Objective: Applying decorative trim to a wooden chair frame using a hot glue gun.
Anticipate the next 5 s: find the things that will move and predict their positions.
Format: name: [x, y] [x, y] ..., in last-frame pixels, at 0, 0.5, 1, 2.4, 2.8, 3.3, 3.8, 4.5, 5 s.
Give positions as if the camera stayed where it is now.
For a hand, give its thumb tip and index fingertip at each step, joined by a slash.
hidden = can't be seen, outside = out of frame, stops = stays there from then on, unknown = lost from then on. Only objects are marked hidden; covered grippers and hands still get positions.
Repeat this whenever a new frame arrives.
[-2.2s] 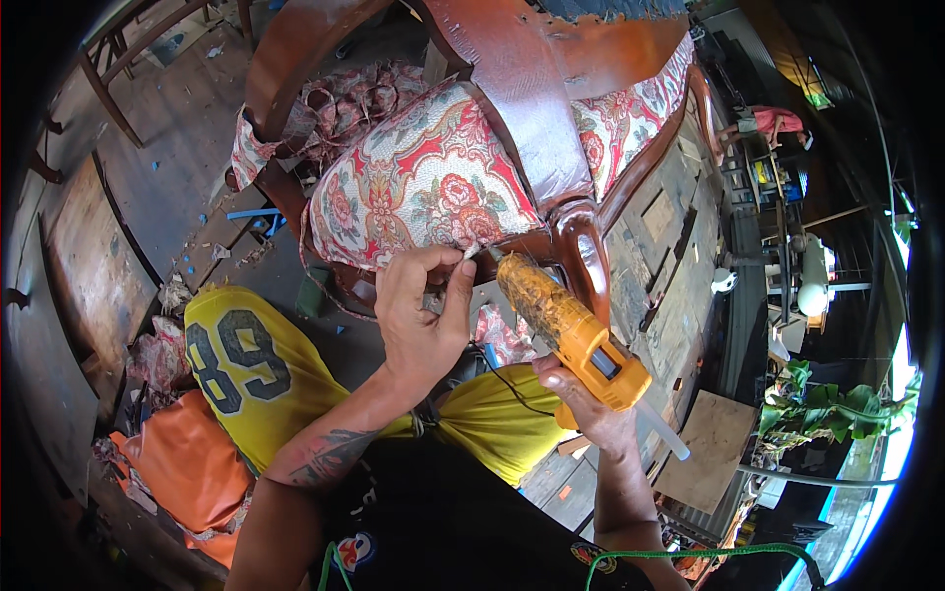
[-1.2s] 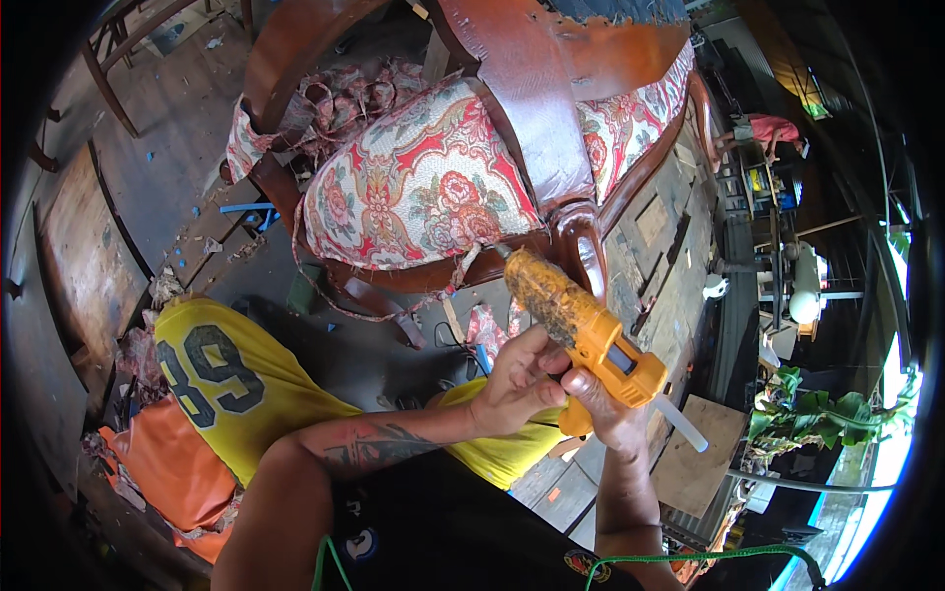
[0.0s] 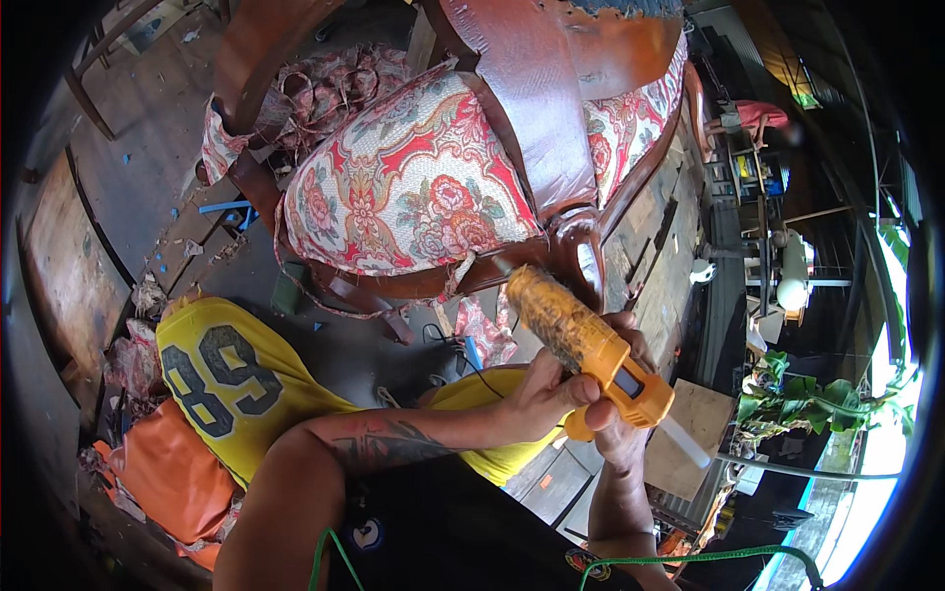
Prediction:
yellow hot glue gun: [591, 349] [593, 346] [589, 340] [578, 325] [579, 324] [577, 325] [580, 325] [584, 321] [586, 319]
left hand: [589, 391]/[624, 323] [629, 426]/[652, 372] [611, 436]/[649, 387] [623, 415]/[644, 350] [624, 414]/[643, 346] [622, 412]/[639, 339] [626, 412]/[652, 348] stops
right hand: [585, 416]/[594, 335] [653, 434]/[631, 313] [644, 404]/[620, 322] [633, 356]/[600, 309] [635, 355]/[603, 308] [631, 354]/[602, 310] [643, 356]/[608, 305] stops

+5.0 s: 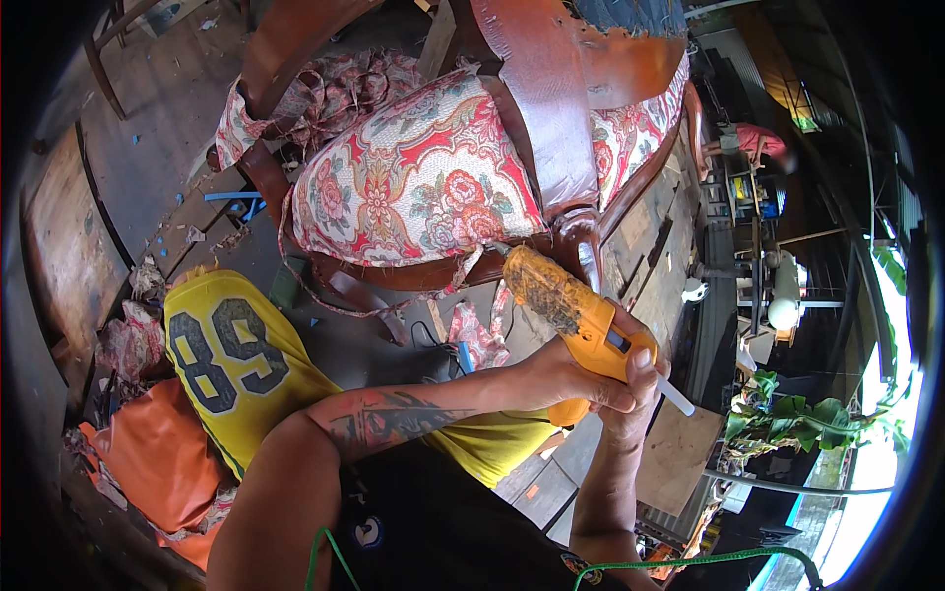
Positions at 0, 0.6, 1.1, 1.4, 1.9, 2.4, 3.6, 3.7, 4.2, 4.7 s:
yellow hot glue gun: [583, 318] [587, 317] [588, 317] [590, 317] [592, 318] [593, 319] [597, 320] stops
left hand: [622, 413]/[644, 343] [626, 411]/[644, 342] [630, 409]/[642, 345] [634, 408]/[650, 342] [635, 411]/[652, 341] [636, 409]/[653, 343] [641, 409]/[655, 348] [642, 409]/[652, 345] [639, 412]/[657, 355] [642, 416]/[662, 356]
right hand: [643, 348]/[605, 308] [654, 354]/[612, 309] [656, 350]/[613, 306] [650, 349]/[612, 311] [652, 348]/[612, 312] [654, 350]/[615, 310] [660, 355]/[622, 310] stops

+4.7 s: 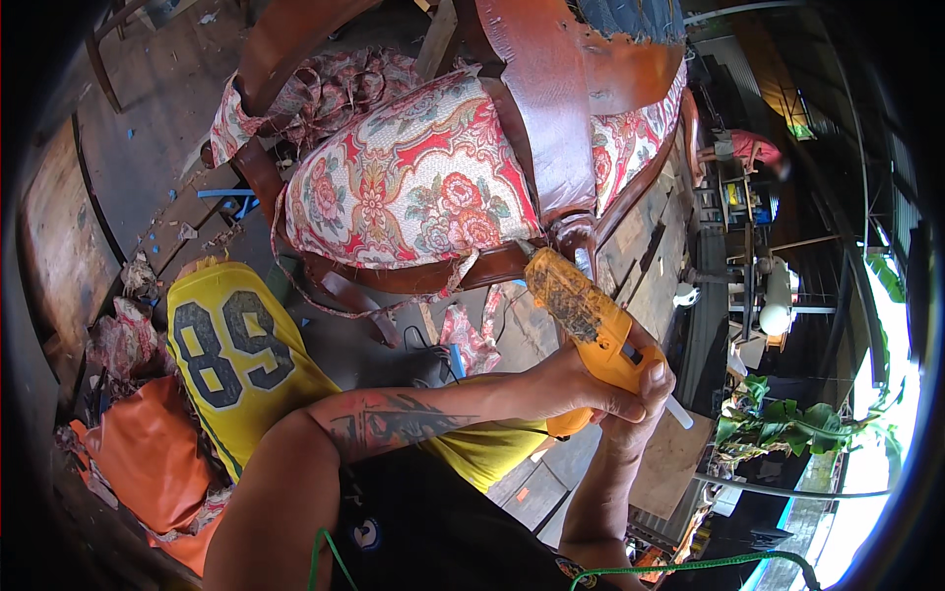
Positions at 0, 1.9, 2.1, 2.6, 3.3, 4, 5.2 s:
left hand: [636, 421]/[656, 362] [648, 417]/[658, 354] [649, 418]/[659, 355] [648, 419]/[658, 358] [645, 421]/[660, 369] [641, 431]/[663, 377] [628, 439]/[663, 392]
right hand: [656, 364]/[618, 320] [670, 366]/[627, 327] [673, 368]/[631, 324] [675, 369]/[629, 330] [674, 370]/[632, 326] [678, 373]/[638, 326] [672, 381]/[642, 335]

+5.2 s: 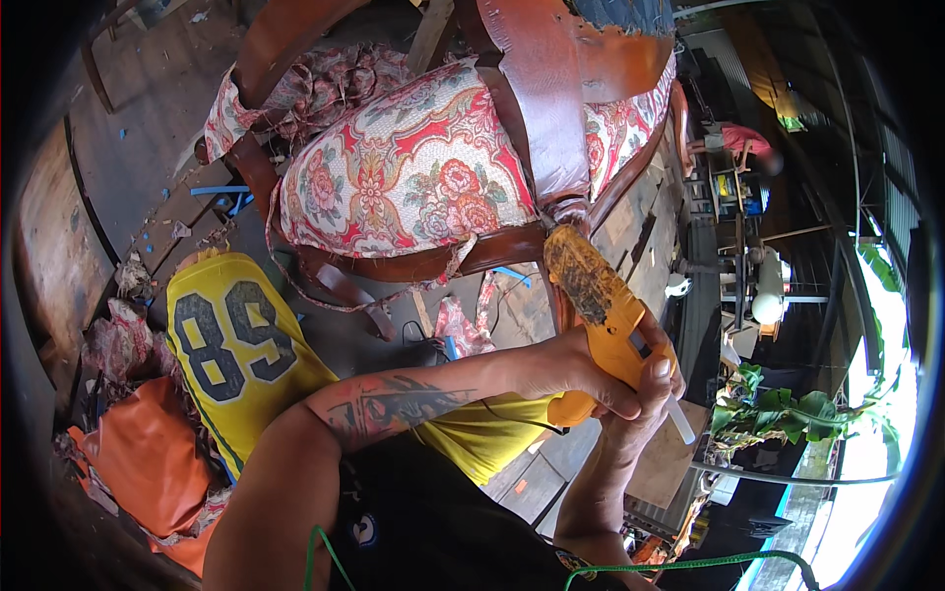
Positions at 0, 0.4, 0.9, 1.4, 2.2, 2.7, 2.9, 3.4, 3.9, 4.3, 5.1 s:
yellow hot glue gun: [605, 313] [618, 324] [609, 344] [620, 386] [544, 295] [479, 322] [458, 331] [485, 335] stops
floral fabric trim strip: [455, 262] [455, 262] [455, 262] [455, 262] [455, 262] [455, 262] [455, 262] [455, 262] [446, 292] [460, 300] [465, 301]
left hand: [628, 414]/[658, 369] [646, 431]/[671, 374] [654, 429]/[640, 392] [518, 361]/[519, 358] [459, 369]/[464, 355] [414, 345]/[418, 336] [386, 313]/[388, 302] [414, 229]/[408, 210] [428, 280]/[423, 267] [456, 319]/[441, 300] [450, 326]/[464, 347]
right hand: [667, 355]/[636, 315] [684, 382]/[646, 325] [602, 436]/[593, 391] [614, 384]/[608, 386] [561, 299]/[550, 300] [467, 309]/[464, 315] [497, 327]/[491, 329] [533, 373]/[529, 367] [436, 318]/[426, 302] [465, 303]/[455, 291] [475, 288]/[449, 273]

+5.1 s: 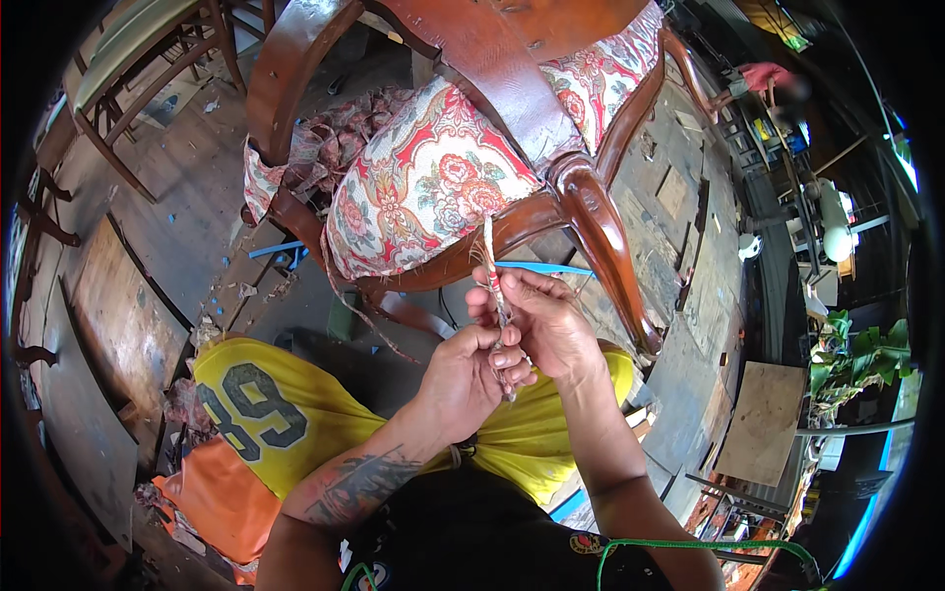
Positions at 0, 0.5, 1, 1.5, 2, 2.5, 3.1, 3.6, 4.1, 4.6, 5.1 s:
floral fabric trim strip: [496, 288] [510, 257] [508, 214] [506, 202] [512, 199] [515, 197] [520, 194] [521, 193] [523, 194] [525, 192] [530, 189]
left hand: [494, 320]/[511, 338] [497, 305]/[499, 298] [475, 246]/[476, 230] [480, 260]/[484, 234] [481, 262]/[485, 228] [481, 264]/[489, 225] [479, 268]/[493, 220] [484, 268]/[495, 214] [501, 255]/[498, 207] [516, 259]/[514, 197] [508, 254]/[527, 194]
right hand: [511, 277]/[485, 270] [524, 271]/[519, 253] [548, 226]/[534, 205] [566, 195]/[535, 179] [573, 193]/[540, 177] [580, 201]/[544, 181] [582, 207]/[544, 180] [577, 212]/[544, 180] [576, 211]/[547, 178] [575, 214]/[545, 180] [579, 203]/[550, 176]

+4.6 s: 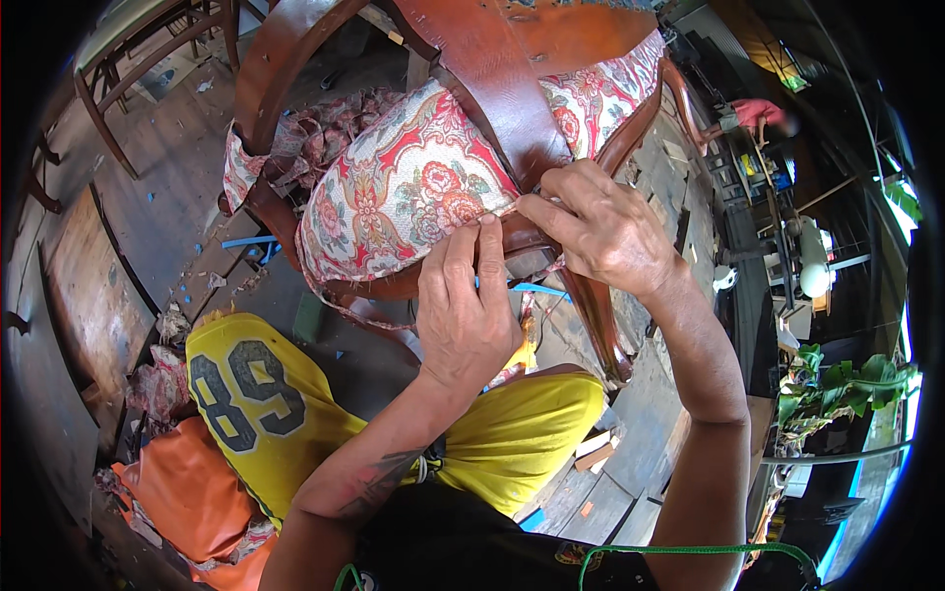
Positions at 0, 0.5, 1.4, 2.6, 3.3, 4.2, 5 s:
left hand: [492, 276]/[496, 212] [484, 270]/[511, 211] [490, 262]/[505, 210] [524, 267]/[514, 213] [526, 269]/[517, 214] [527, 259]/[516, 213] [528, 255]/[515, 213]
right hand: [557, 235]/[530, 198] [562, 224]/[536, 194] [561, 230]/[537, 200] [564, 231]/[540, 198] [568, 240]/[532, 199] [561, 235]/[542, 194] [543, 205]/[548, 201]

